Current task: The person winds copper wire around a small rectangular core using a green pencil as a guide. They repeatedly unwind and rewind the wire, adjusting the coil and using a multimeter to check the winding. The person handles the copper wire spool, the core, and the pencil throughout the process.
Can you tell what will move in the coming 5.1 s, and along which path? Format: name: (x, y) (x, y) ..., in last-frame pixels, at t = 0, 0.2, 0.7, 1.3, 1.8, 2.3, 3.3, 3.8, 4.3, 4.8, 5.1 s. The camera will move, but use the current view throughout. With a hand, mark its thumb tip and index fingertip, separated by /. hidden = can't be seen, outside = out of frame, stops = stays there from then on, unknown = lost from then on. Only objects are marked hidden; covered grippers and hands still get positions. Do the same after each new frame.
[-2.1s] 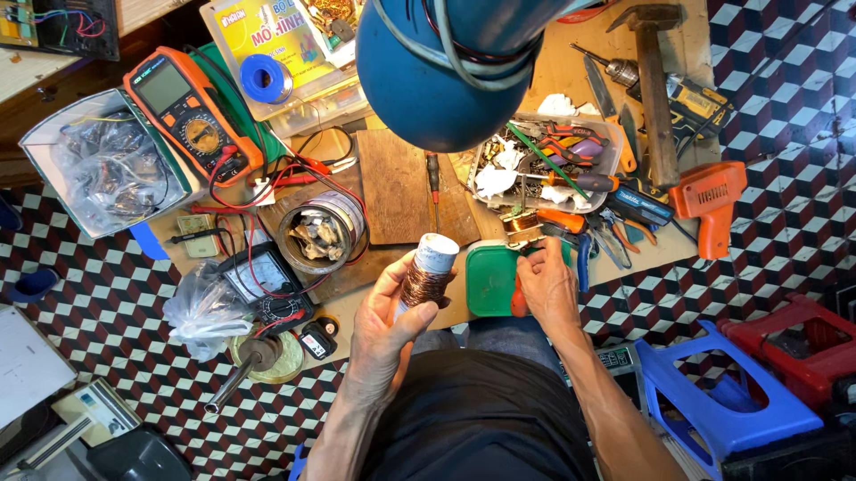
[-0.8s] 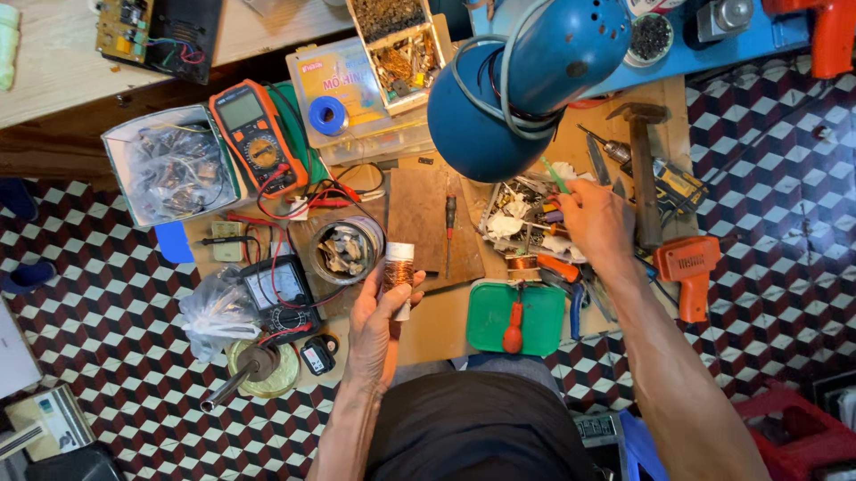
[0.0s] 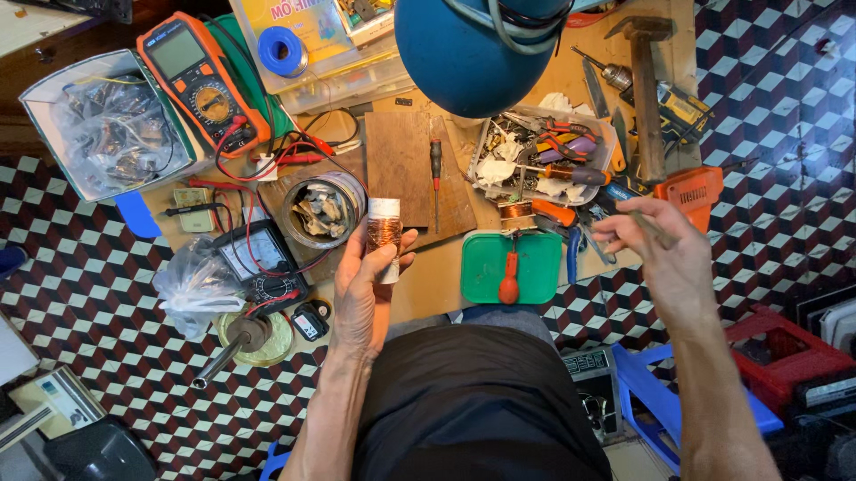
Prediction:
white tube wound with copper wire: (384, 238) (387, 240) (403, 224) (401, 221) (381, 208) (403, 194) (425, 210) (459, 193) (450, 189) stops
long green pencil-like brush: (650, 228) (657, 210) (600, 191) (608, 185) (624, 183) (540, 159) (465, 154) (603, 201) (614, 134) (503, 114) (540, 102)
yellow bottle cap: hidden hidden hidden hidden hidden hidden (480, 118) (480, 118) (480, 118) (507, 123) (524, 126)
left hand: (386, 248)/(381, 211) (389, 250)/(386, 212) (407, 236)/(400, 194) (404, 232)/(397, 196) (399, 220)/(370, 189) (409, 210)/(382, 159) (441, 220)/(414, 195) (452, 211)/(450, 174) (469, 176)/(434, 129) (486, 131)/(482, 98) (496, 150)/(502, 96)
right hand: (632, 215)/(618, 206) (612, 208)/(601, 202) (565, 198)/(563, 197) (569, 195)/(568, 193) (588, 193)/(587, 192) (530, 201)/(515, 203) (461, 186)/(466, 162) (575, 231)/(580, 223) (590, 183)/(580, 190) (482, 99)/(499, 99) (523, 120)/(537, 123)

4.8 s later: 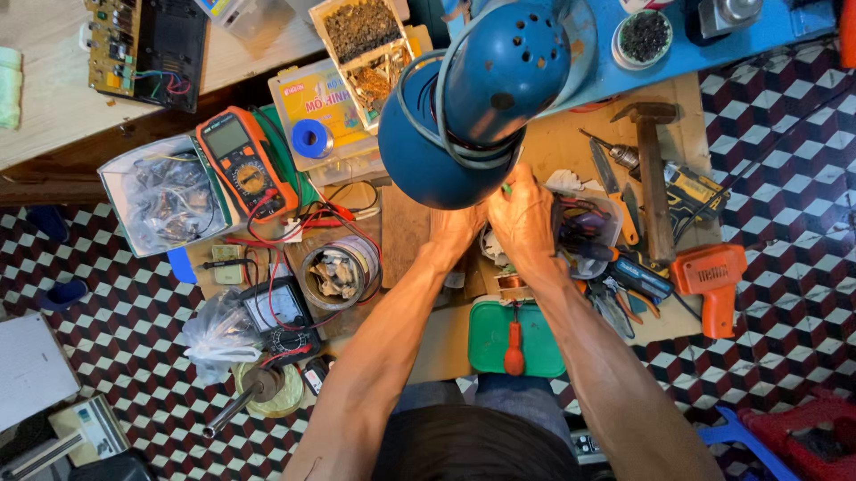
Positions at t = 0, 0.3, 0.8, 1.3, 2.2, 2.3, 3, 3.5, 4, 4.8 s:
long green pencil-like brush: (507, 190) (541, 181) (486, 290) (408, 316) (406, 228) (403, 231) (616, 392) (511, 331) (592, 335) (624, 318)
clear plastic bottle: hidden (507, 210) (474, 309) (401, 340) (375, 330) (380, 333) (440, 327) (451, 325) (496, 287) (424, 230)
yellow bottle cap: (510, 199) (524, 203) (501, 310) (421, 330) (411, 262) (410, 260) (406, 272) stops
left hand: (495, 200)/(492, 171) (500, 221)/(504, 177) (491, 320)/(480, 276) (438, 348)/(420, 302) (406, 334)/(381, 299) (410, 338)/(383, 303) (468, 332)/(445, 290) (469, 331)/(456, 292) (494, 294)/(501, 254) (444, 234)/(418, 200)
right hand: (488, 176)/(505, 176) (526, 195)/(541, 197) (506, 323)/(494, 294) (429, 341)/(415, 315) (415, 258)/(417, 245) (412, 255)/(414, 245) (547, 361)/(551, 349) (491, 351)/(506, 316) (576, 330)/(569, 315) (627, 314)/(632, 309)

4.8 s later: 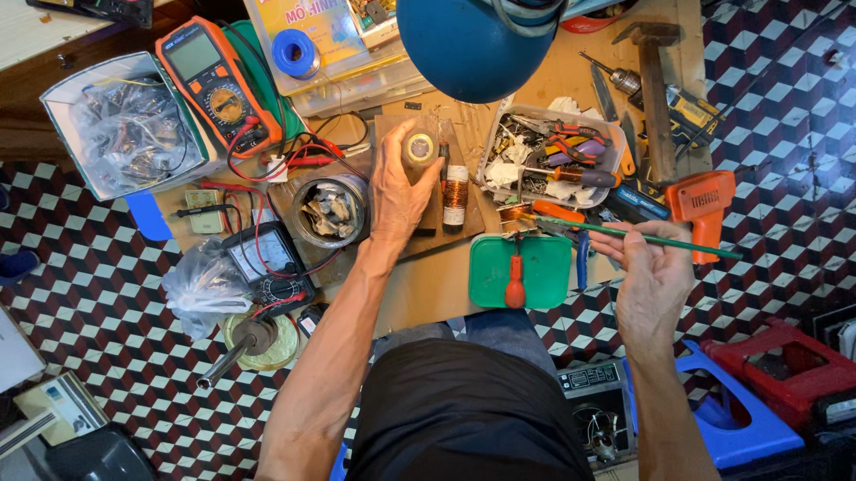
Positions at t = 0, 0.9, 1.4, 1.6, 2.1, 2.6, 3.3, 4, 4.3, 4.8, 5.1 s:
long green pencil-like brush: (631, 235) (628, 230) (608, 205) (615, 196) (617, 188) (615, 179) (600, 180) (609, 183) (628, 173) (617, 176) (624, 175)
left hand: (438, 161)/(409, 121) (428, 197)/(374, 154) (549, 240)/(496, 233) (541, 229)/(496, 231) stops
right hand: (634, 231)/(639, 225) (624, 228)/(628, 218) (613, 205)/(606, 201) (611, 199)/(603, 195) (615, 188)/(609, 183) (609, 179)/(603, 173) (594, 187)/(586, 184) (607, 186)/(602, 183) (626, 173)/(619, 169) (609, 180)/(604, 173) (623, 175)/(617, 167)

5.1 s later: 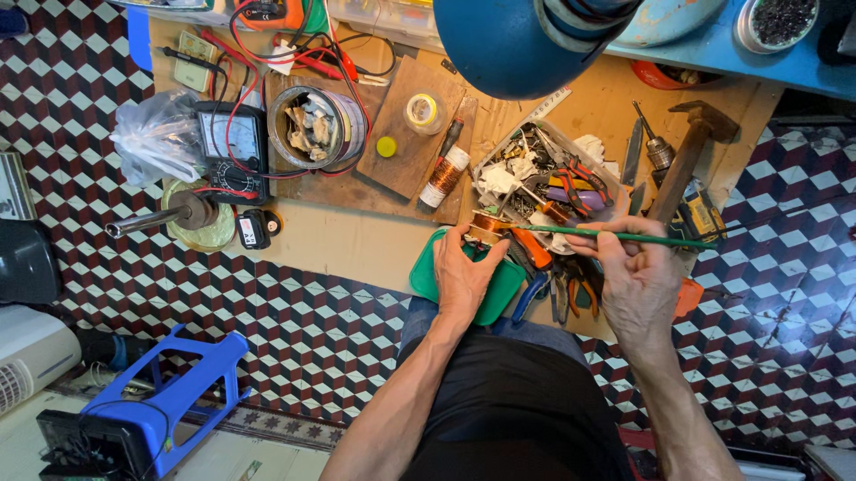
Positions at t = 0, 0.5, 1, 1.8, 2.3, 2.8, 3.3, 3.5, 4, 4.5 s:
long green pencil-like brush: (609, 235) (627, 269) (620, 270) (574, 255) (564, 248) (558, 243) (560, 248) (579, 248) (576, 231) (570, 228)
right hand: (607, 235)/(606, 224) (625, 262)/(623, 256) (615, 265)/(610, 257) (564, 252)/(561, 240) (561, 248)/(554, 239) (547, 244)/(545, 236) (554, 254)/(549, 241) (566, 248)/(567, 236) (567, 236)/(568, 225) (560, 231)/(562, 219)

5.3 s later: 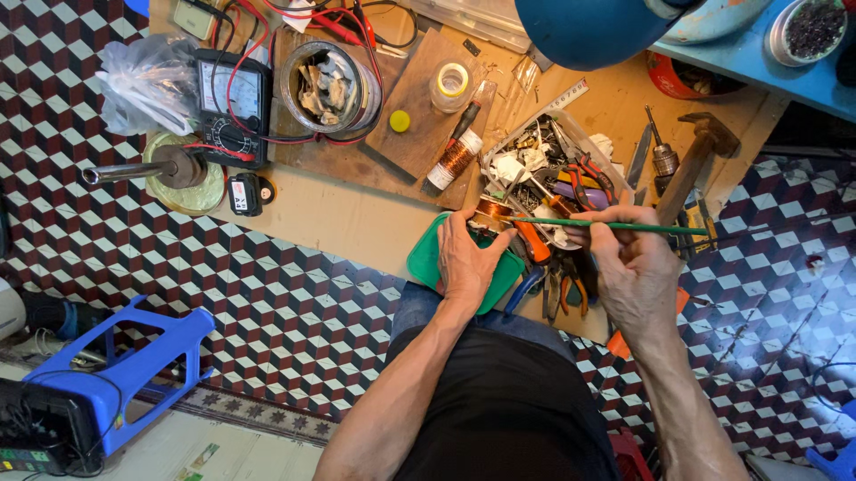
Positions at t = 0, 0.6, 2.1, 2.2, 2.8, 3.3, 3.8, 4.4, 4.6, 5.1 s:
long green pencil-like brush: (605, 224) (621, 234) (612, 240) (610, 240) (621, 244) (683, 217) (601, 179) (594, 156) stops
clear plastic bottle: (449, 88) (449, 88) (449, 88) (449, 88) (449, 88) (449, 88) (449, 88) (449, 88) (453, 82) (455, 144)
yellow bottle cap: (399, 120) (399, 120) (399, 120) (399, 120) (399, 120) (399, 120) (399, 120) (395, 128) (372, 99) (404, 82)
left hand: (513, 234)/(473, 210) (514, 233)/(475, 204) (513, 239)/(471, 209) (513, 240)/(471, 210) (513, 243)/(469, 213) (424, 214)/(407, 195) (409, 156)/(385, 112) (402, 134)/(390, 113) (379, 112)/(359, 80) (385, 98)/(409, 80)
right hand: (599, 225)/(598, 217) (631, 234)/(630, 226) (598, 242)/(597, 234) (596, 242)/(597, 233) (612, 245)/(609, 237) (713, 223)/(693, 218) (624, 200)/(620, 195) (426, 114)/(484, 66) (407, 70)/(449, 28) (419, 155)/(468, 113)

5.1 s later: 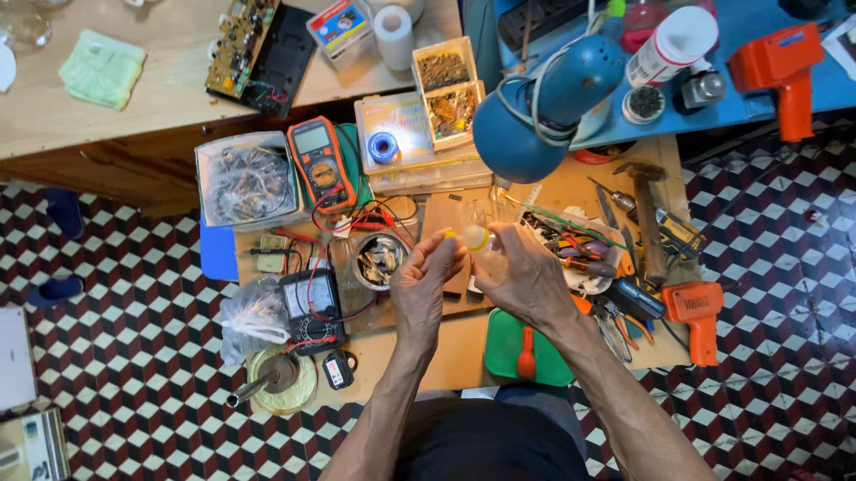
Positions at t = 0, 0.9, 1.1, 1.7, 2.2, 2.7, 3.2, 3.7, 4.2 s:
clear plastic bottle: (487, 254) (530, 344) (514, 342) (585, 366) (625, 321) (578, 187) stops
yellow bottle cap: (449, 235) (526, 279) (493, 280) (588, 291) (635, 244) (607, 174) (589, 177) stops
left hand: (448, 247)/(448, 233) (507, 270)/(532, 250) (520, 272)/(540, 263) (605, 296)/(585, 314) (630, 254)/(637, 248) (437, 277)/(438, 268) (487, 296)/(483, 294) (497, 284)/(497, 285) (479, 288)/(471, 269)
right hand: (478, 268)/(494, 231) (514, 335)/(493, 309) (494, 350)/(488, 288) (586, 371)/(545, 332) (635, 315)/(585, 304) (568, 195)/(589, 175) (581, 242)/(586, 236) (516, 303)/(534, 288) (514, 301)/(536, 287)

